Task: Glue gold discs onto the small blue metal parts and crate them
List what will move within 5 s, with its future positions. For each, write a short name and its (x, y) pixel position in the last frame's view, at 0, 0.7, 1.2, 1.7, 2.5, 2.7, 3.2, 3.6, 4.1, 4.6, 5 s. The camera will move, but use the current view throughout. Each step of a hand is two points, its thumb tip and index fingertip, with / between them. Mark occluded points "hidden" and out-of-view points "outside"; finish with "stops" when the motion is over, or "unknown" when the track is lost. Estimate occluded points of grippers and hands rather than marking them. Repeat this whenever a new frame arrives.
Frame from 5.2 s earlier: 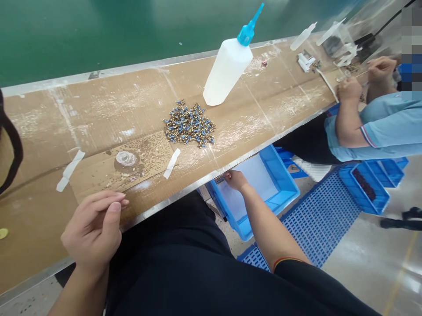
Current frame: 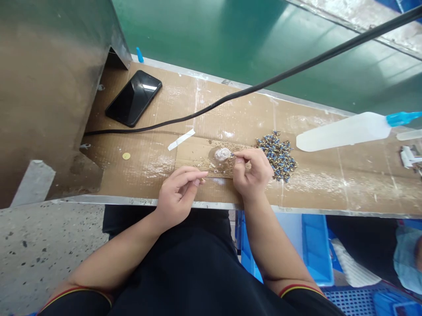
small blue metal part: (233, 155) (231, 156) (232, 157) (238, 157) (211, 176) (213, 177) (210, 181) (206, 182) (206, 181) (206, 180) (209, 177)
left hand: (199, 181)/(211, 177) (199, 182)/(206, 179) (200, 181)/(210, 177) (199, 176)/(199, 169) (200, 172)/(199, 172) (204, 175)/(202, 175) (201, 175)/(202, 172) (203, 178)/(201, 175) (201, 178)/(204, 177) (202, 178)/(206, 177) (200, 178)/(204, 174)
right hand: (241, 158)/(233, 158) (239, 157)/(232, 160) (240, 157)/(232, 160) (248, 160)/(240, 160) (216, 184)/(212, 179) (218, 184)/(214, 178) (215, 187)/(212, 185) (211, 187)/(208, 187) (212, 184)/(207, 187) (211, 183)/(205, 185) (212, 182)/(209, 174)

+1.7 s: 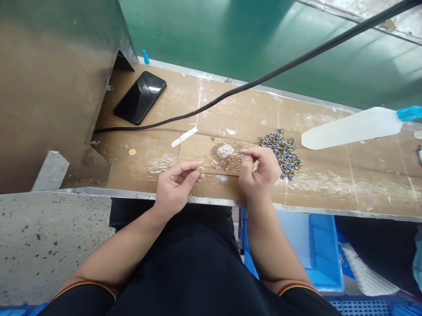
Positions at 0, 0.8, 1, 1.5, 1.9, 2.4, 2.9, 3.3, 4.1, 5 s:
small blue metal part: (240, 153) (212, 170) (214, 171) (211, 175) (207, 176) (207, 175) (207, 174) (210, 171) (207, 176) (213, 183)
small gold disc: (200, 169) (202, 167) (203, 167) (203, 169) (203, 171) (204, 171) (205, 169) (204, 168) (204, 172) (212, 181)
left hand: (200, 171)/(201, 165) (202, 167)/(201, 167) (206, 169)/(203, 171) (202, 170)/(204, 168) (204, 172)/(203, 170) (202, 173)/(205, 172) (204, 173)/(207, 172) (202, 173)/(205, 169) (201, 176)/(204, 174) (209, 184)/(214, 186)
right hand: (249, 156)/(241, 156) (217, 178)/(213, 173) (219, 179)/(215, 172) (216, 182)/(213, 179) (212, 181)/(208, 181) (213, 179)/(208, 180) (212, 178)/(206, 178) (213, 177)/(210, 168) (214, 182)/(208, 182) (214, 185)/(213, 183)

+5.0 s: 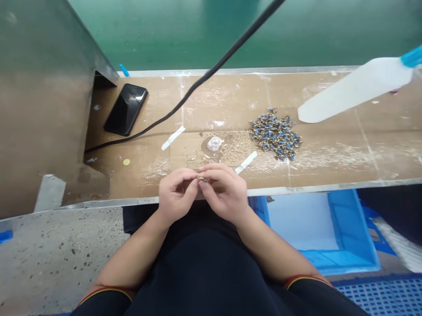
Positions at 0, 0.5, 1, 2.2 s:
right hand: (203, 181)/(200, 179) (329, 195)/(321, 193) (275, 194)/(279, 198) (266, 195)/(266, 205)

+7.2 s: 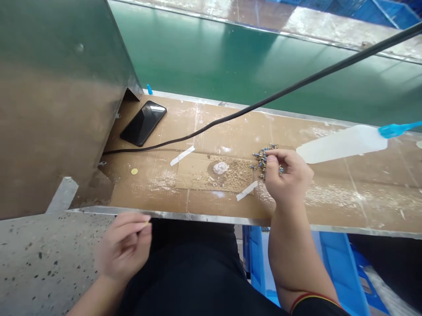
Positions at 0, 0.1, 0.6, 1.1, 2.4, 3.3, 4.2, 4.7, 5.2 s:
small blue metal part: (265, 154) (257, 154) (228, 166) (225, 168) (226, 169) (226, 170) (231, 165) (202, 188) (210, 188)
small gold disc: (148, 223) hidden hidden hidden hidden hidden hidden (192, 180) (192, 183)
left hand: (157, 220)/(153, 222) (172, 212)/(172, 213) (200, 193)/(202, 192) (201, 194)/(203, 193) (200, 195)/(202, 194) (200, 194)/(202, 193) (199, 193)/(206, 190) (190, 181)/(192, 180) (192, 184)/(192, 182)
right hand: (272, 156)/(265, 155) (264, 153)/(256, 153) (237, 164)/(228, 168) (232, 165)/(225, 169) (234, 168)/(227, 172) (234, 169)/(228, 173) (241, 166)/(231, 169) (208, 194)/(201, 193) (216, 193)/(210, 192)

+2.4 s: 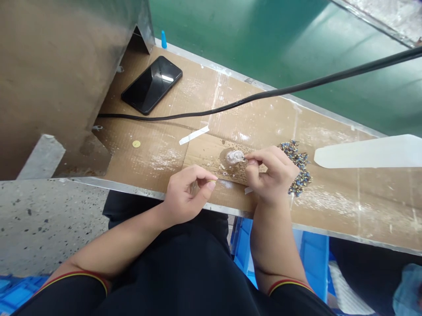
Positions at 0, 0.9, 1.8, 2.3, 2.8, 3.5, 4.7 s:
small blue metal part: (245, 159) (244, 159) (253, 155) (218, 176) (226, 178) (260, 186) (216, 177)
left hand: (212, 183)/(215, 183) (212, 183)/(216, 182) (212, 181)/(221, 179) (205, 166)/(204, 165) (208, 170)/(204, 168) (206, 168)/(208, 172) (207, 169)/(208, 172)
right hand: (254, 159)/(245, 162) (254, 160)/(246, 164) (265, 158)/(253, 159) (223, 184)/(219, 182) (231, 184)/(227, 183) (267, 187)/(260, 186) (219, 185)/(216, 182)

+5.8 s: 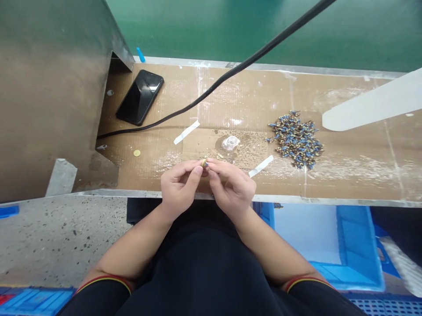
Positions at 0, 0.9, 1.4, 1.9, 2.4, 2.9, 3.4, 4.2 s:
small gold disc: (204, 163) (206, 161) (206, 166) (370, 203) hidden hidden hidden hidden
left hand: (201, 167)/(208, 163) (203, 167)/(209, 161) (202, 167)/(211, 166) (209, 166)/(217, 170) (212, 168)/(222, 169) (213, 167)/(220, 170) (214, 167)/(220, 170) (194, 180)/(203, 184)
right hand: (212, 171)/(206, 168) (215, 169)/(212, 165) (212, 171)/(210, 167) (363, 206)/(367, 202) (290, 206)/(287, 206) (280, 200)/(284, 204) (285, 203)/(286, 205) (298, 155)/(290, 153)

